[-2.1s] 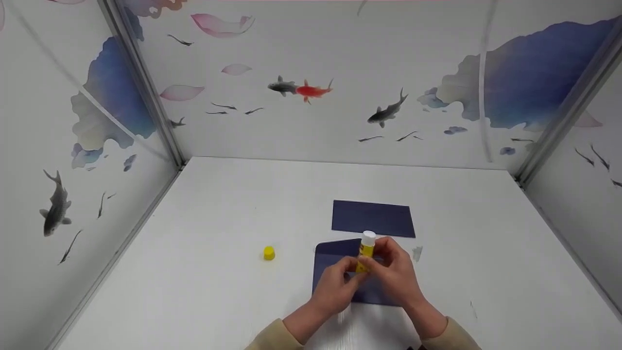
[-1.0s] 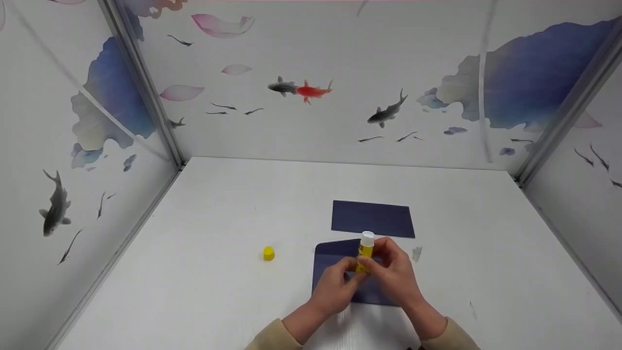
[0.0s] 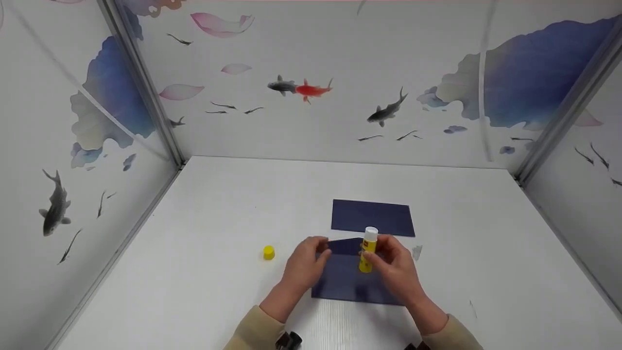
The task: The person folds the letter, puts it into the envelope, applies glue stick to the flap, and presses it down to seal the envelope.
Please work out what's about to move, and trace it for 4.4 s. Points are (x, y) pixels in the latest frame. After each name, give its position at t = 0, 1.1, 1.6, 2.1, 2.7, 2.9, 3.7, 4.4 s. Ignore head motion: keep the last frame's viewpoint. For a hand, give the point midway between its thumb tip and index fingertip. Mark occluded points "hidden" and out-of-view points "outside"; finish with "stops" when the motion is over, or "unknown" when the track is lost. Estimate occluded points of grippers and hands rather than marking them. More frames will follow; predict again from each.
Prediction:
yellow glue stick: (368, 250) (376, 247) (373, 249) (368, 252) (364, 257) stops
yellow glue stick cap: (269, 253) hidden (289, 241) (334, 241) (344, 248) (345, 249) (351, 256) (350, 255)
left hand: (335, 246) (277, 250) (295, 241) (339, 239) (351, 246) (352, 248) (356, 254) (357, 254)
right hand: (369, 247) (374, 245) (373, 247) (368, 254) (364, 260) stops

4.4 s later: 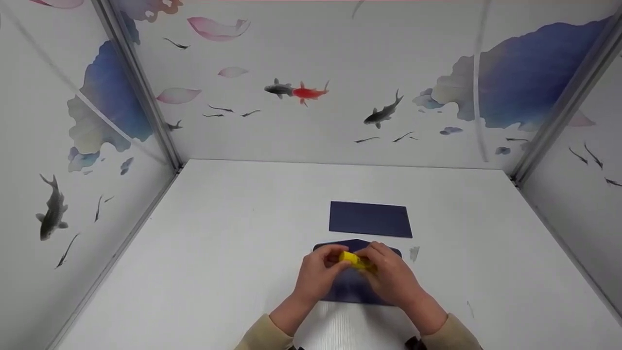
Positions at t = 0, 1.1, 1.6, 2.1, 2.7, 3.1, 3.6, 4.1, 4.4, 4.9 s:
yellow glue stick: (361, 262) (449, 233) (474, 251) stops
yellow glue stick cap: (347, 257) (439, 224) (466, 237) stops
left hand: (354, 255) (346, 295) (347, 292) (347, 292) (348, 292) (348, 288) (346, 286) (338, 265) (339, 269) (338, 276)
right hand: (362, 264) (450, 236) (475, 248) (474, 251) (474, 249) (430, 247) (394, 266) (391, 265) (393, 273) (392, 278)

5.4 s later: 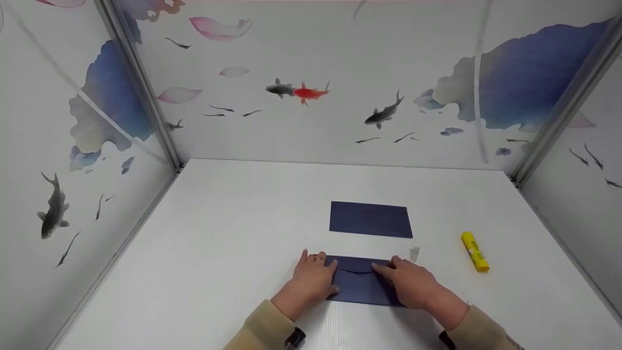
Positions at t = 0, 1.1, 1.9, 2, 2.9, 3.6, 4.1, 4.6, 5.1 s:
left hand: (342, 275) (355, 277) (342, 277) (340, 276) (332, 282) (332, 281) (332, 282) (340, 278) (345, 277)
right hand: (387, 275) (376, 282) (405, 280) (407, 279) (409, 273) (373, 280) (373, 275) (373, 280) (368, 283)

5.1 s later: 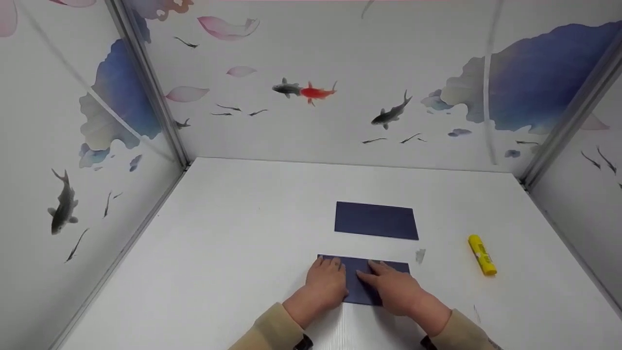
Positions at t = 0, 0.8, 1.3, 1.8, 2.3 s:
left hand: (350, 278) (355, 282) (352, 281) (335, 279) (365, 287)
right hand: (373, 285) (381, 283) (405, 283) (410, 277) (377, 284)

